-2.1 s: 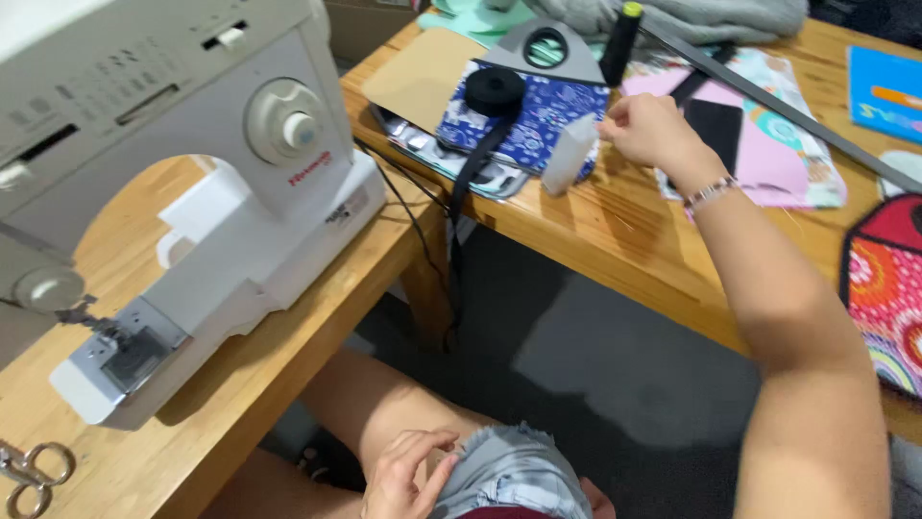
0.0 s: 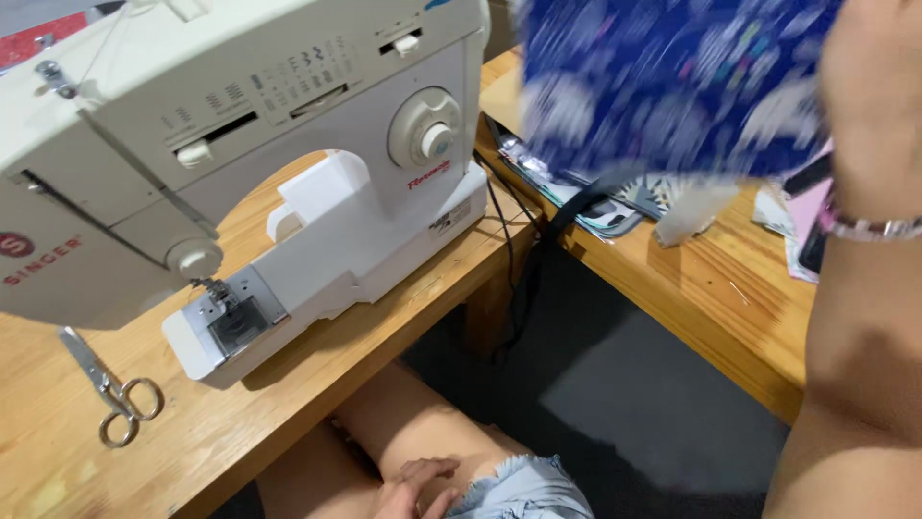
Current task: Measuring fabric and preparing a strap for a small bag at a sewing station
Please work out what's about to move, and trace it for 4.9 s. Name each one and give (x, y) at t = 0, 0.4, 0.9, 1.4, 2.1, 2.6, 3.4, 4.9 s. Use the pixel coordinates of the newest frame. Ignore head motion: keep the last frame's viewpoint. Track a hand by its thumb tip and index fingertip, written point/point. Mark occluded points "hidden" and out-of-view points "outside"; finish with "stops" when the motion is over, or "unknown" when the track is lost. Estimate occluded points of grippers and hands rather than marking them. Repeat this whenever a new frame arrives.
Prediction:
blue elephant-print bag with gray handle: hidden (469, 392) outside (163, 455) (75, 473) (109, 442) stops
silver metal scissors: (111, 389) (111, 389) (111, 389) (111, 389) (437, 373) (893, 328) (817, 291) (817, 291)
roll of black strap: (646, 131) (646, 131) (646, 131) (646, 131) (646, 131) (646, 131) (646, 131) (556, 237)
left hand: (457, 493)/(454, 462) (420, 498)/(423, 453) outside (13, 514)/outside (208, 414)/(166, 365) unknown

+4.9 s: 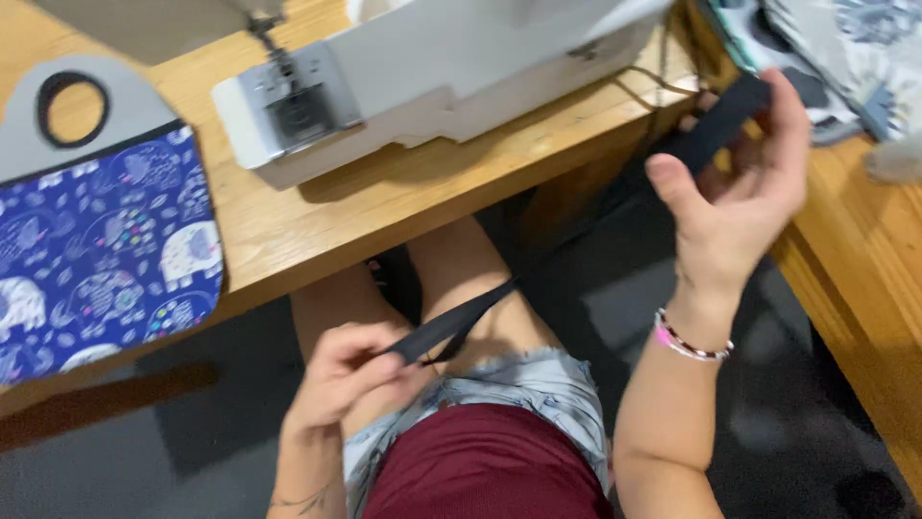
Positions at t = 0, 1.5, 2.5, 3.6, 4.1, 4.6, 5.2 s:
roll of black strap: (728, 123) (536, 262) (497, 270) outside outside outside outside
left hand: (396, 364)/(409, 370) (339, 344)/(321, 322) (401, 341)/(396, 324) (347, 313)/(375, 296) unknown
right hand: (648, 158)/(760, 80) (533, 288)/(532, 231) (485, 279)/(485, 233) outside outside outside outside

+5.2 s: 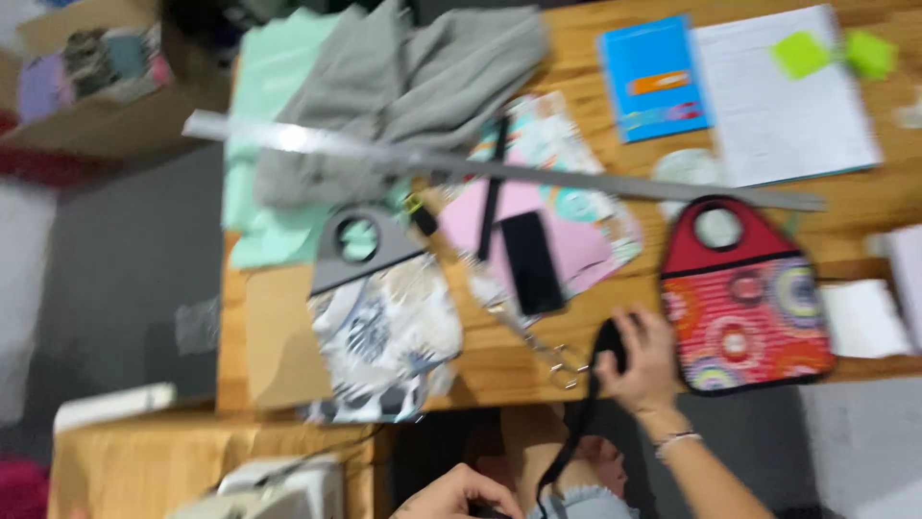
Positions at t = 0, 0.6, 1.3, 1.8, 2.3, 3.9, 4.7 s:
roll of black strap: (614, 346) outside outside outside outside (289, 21) (365, 4)
left hand: outside (562, 193)/(561, 173) (549, 122)/(561, 117) (612, 66)/(573, 19) (472, 16)/(467, 31) (223, 98)/(231, 105) (747, 142)/(740, 152)
right hand: (606, 355)/(618, 311) (742, 179)/(802, 144) (597, 142)/(596, 77) (604, 70)/(570, 24) (619, 190)/(598, 196) (828, 183)/(820, 175) (757, 160)/(759, 155)

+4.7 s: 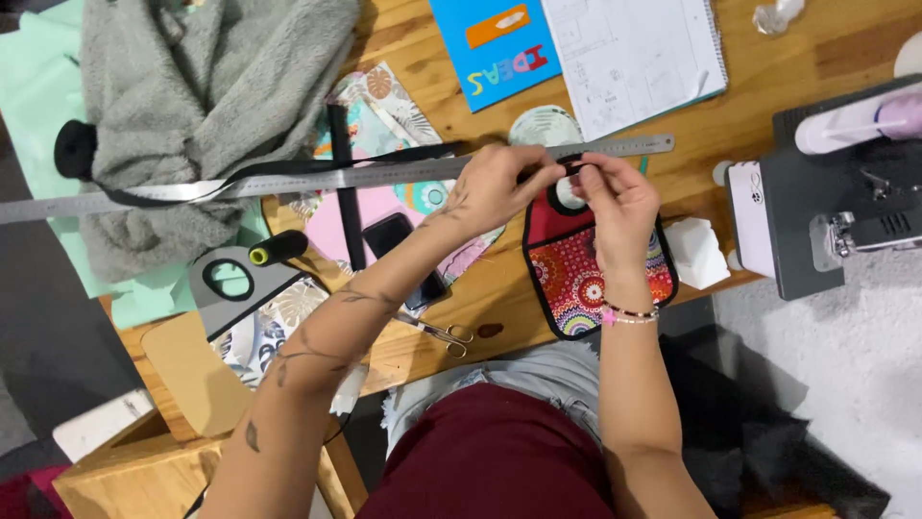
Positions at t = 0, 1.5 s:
left hand: (562, 172)/(561, 174) (614, 147)/(606, 153)
right hand: (582, 172)/(585, 162) (626, 156)/(644, 142)

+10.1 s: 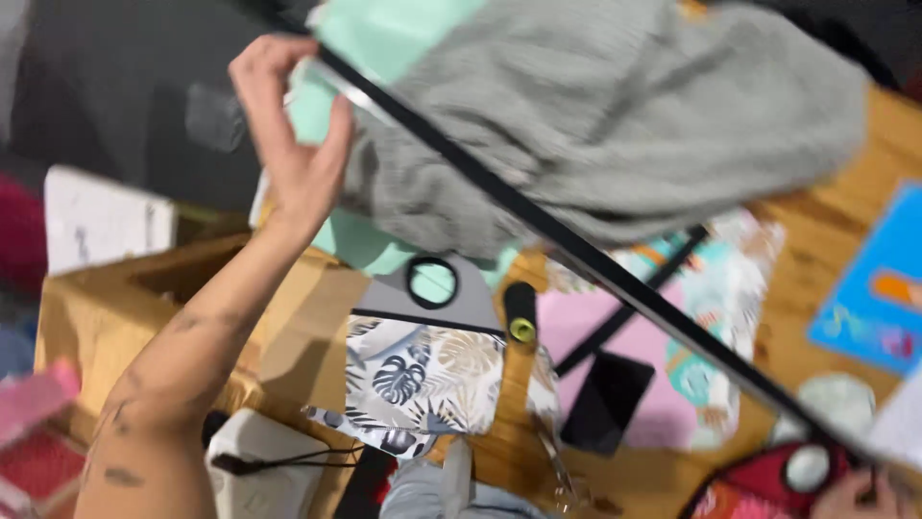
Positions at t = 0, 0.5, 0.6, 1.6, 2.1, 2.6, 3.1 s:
left hand: (340, 103)/(324, 62) (619, 345)/(646, 321) (680, 377)/(712, 361) (829, 498)/(886, 496) (822, 496)/(884, 497) (818, 497)/(883, 497) (824, 503)/(890, 500)
right hand: (870, 483)/(884, 468) (871, 493)/(887, 493) (876, 498)/(895, 499) (859, 513)/(894, 510) (847, 505)/(881, 497) (863, 510)/outside (865, 512)/(892, 517)

